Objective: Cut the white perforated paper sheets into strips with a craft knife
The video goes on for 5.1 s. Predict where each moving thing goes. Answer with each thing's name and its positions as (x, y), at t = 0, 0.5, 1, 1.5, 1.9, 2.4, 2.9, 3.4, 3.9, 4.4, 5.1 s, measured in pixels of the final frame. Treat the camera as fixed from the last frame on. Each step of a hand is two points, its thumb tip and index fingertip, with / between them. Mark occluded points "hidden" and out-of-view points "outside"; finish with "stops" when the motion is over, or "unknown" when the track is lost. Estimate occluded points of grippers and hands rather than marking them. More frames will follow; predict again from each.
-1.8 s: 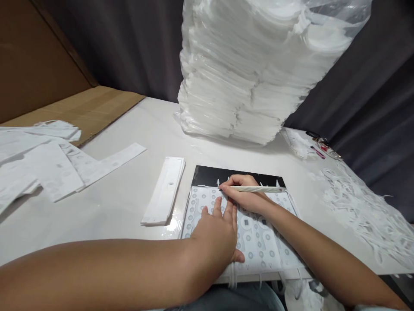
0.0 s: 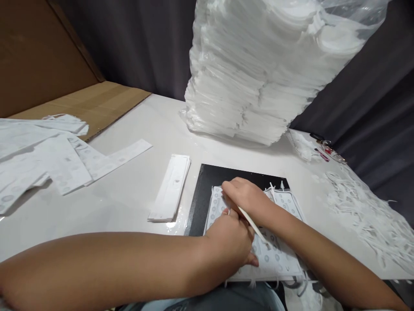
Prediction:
white craft knife: (251, 223) (317, 181) (262, 190) (261, 190) (253, 204) (283, 176) (261, 190) (250, 222) (261, 189) (270, 177) (330, 166)
left hand: (258, 263)/(251, 222) (269, 254)/(263, 215) (270, 260)/(267, 216) (271, 261)/(268, 216) (269, 260)/(264, 222) (270, 260)/(265, 216) (271, 260)/(270, 215) (268, 258)/(265, 228) (271, 259)/(270, 216) (271, 277)/(270, 226) (269, 269)/(269, 219)
right hand: (226, 194)/(229, 198) (274, 170)/(274, 174) (231, 187)/(231, 192) (232, 188)/(230, 193) (229, 192)/(229, 200) (249, 170)/(248, 176) (232, 188)/(233, 193) (229, 195)/(230, 201) (234, 183)/(235, 189) (243, 169)/(247, 176) (307, 146)/(303, 150)

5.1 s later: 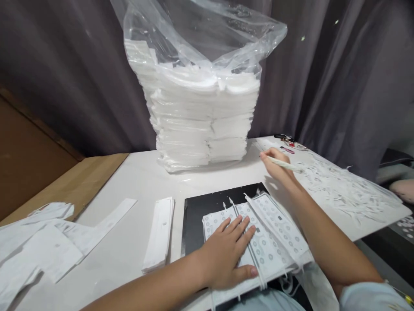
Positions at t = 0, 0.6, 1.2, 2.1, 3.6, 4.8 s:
white craft knife: (283, 164) (318, 194) (348, 208) (405, 215) outside (350, 216)
left hand: (260, 274)/(255, 228) (254, 179)/(241, 170) (236, 152)/(246, 167) (330, 186)/(321, 167) (400, 231)/(367, 193) (223, 225)/(224, 203)
right hand: (261, 155)/(262, 158) (305, 173)/(300, 175) (343, 181)/(338, 185) (361, 178)/(358, 189) outside (311, 192)/(331, 196)

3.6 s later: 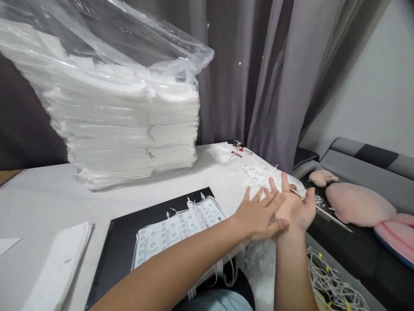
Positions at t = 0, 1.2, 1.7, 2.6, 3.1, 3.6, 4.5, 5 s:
white craft knife: (321, 210) (266, 213) (215, 223) (171, 290) (231, 224) (197, 249) outside (205, 232)
white perforated paper strip: (147, 279) (147, 279) (147, 279) (147, 279) (147, 279) (147, 279) (147, 279) (119, 284)
white perforated paper strip: (175, 264) (175, 264) (175, 264) (175, 264) (175, 264) (175, 264) (175, 264) (141, 274)
left hand: (289, 218)/(277, 192) (154, 252)/(162, 224) (128, 280)/(143, 235) (134, 308)/(152, 239) (133, 308)/(152, 237) outside/(152, 236) outside/(151, 236) (123, 295)/(142, 230)
right hand: (314, 187)/(295, 191) (241, 197)/(256, 198) (200, 213)/(208, 206) (138, 286)/(140, 295) (202, 216)/(207, 224) (165, 253)/(172, 263) (163, 267)/(162, 277) (176, 236)/(184, 244)

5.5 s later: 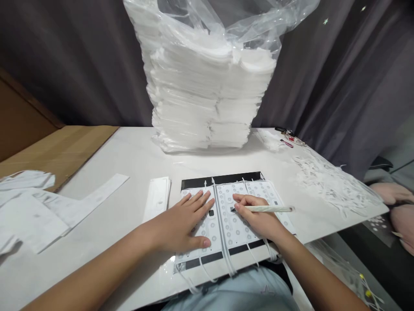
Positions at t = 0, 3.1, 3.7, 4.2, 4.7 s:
white craft knife: (265, 208) hidden (322, 222) (283, 219) (313, 215)
left hand: (210, 243)/(214, 201) (247, 242)/(249, 222) (247, 240)/(254, 223) (247, 240)/(254, 235) (249, 240)/(238, 241)

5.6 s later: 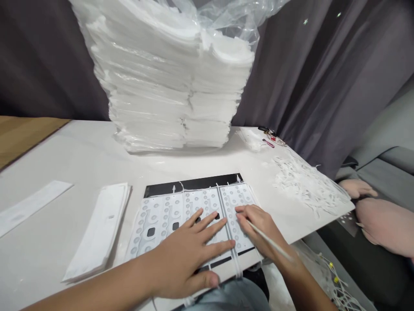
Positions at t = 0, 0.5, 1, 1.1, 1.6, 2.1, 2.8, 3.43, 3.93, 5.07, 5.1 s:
white craft knife: (267, 238) (289, 209) (287, 217) (279, 234) (289, 190) (196, 184) (196, 189) (187, 208) (191, 206) (209, 177) (209, 177)
white perforated paper strip: (150, 233) (150, 233) (150, 233) (150, 233) (150, 233) (141, 256) (137, 265) (113, 266) outside hidden hidden
white perforated paper strip: (175, 225) (175, 225) (175, 225) (175, 225) (175, 225) (175, 225) (175, 225) (175, 225) (175, 225) (164, 248) (164, 248)
left hand: (220, 287)/(237, 242) (219, 278)/(237, 244) (218, 277)/(237, 244) (218, 278)/(236, 246) (174, 217)/(178, 187) (151, 216)/(155, 197) (148, 213)/(154, 197) (138, 210)/(140, 218) (79, 199)/(84, 190) (169, 204)/(164, 177) (169, 204)/(164, 177)
right hand: (240, 214)/(237, 221) (259, 197)/(253, 205) (256, 203)/(249, 208) (256, 204)/(250, 206) (247, 180)/(249, 191) (164, 189)/(170, 203) (165, 193)/(176, 205) (159, 202)/(166, 208) (162, 198)/(171, 208) (183, 179)/(184, 195) (183, 180)/(185, 195)

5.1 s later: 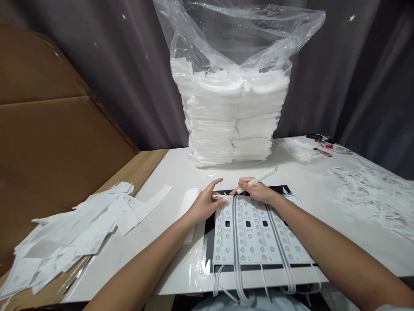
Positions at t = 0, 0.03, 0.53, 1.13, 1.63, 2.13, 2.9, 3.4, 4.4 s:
white craft knife: (256, 181) (256, 181) (255, 187) (254, 187) (259, 177) (268, 175) (259, 187) (261, 183) (274, 173)
white perforated paper strip: (226, 231) (226, 231) (226, 225) (169, 219) hidden hidden hidden hidden hidden
white perforated paper strip: (249, 231) (249, 231) (249, 231) (249, 231) (249, 231) (238, 228) (240, 224) hidden hidden
left hand: (228, 199)/(222, 179) (227, 199)/(222, 179) (229, 200)/(228, 194) (173, 180)/(172, 183) (238, 193)/(223, 169) (234, 193)/(222, 174) (226, 209)/(226, 213) unknown
right hand: (237, 181)/(238, 194) (237, 181)/(238, 194) (234, 186)/(242, 193) (235, 186)/(244, 192) (233, 174)/(237, 185) (245, 178)/(249, 190) (241, 186)/(248, 192) (241, 183)/(252, 189) (247, 177)/(249, 190)

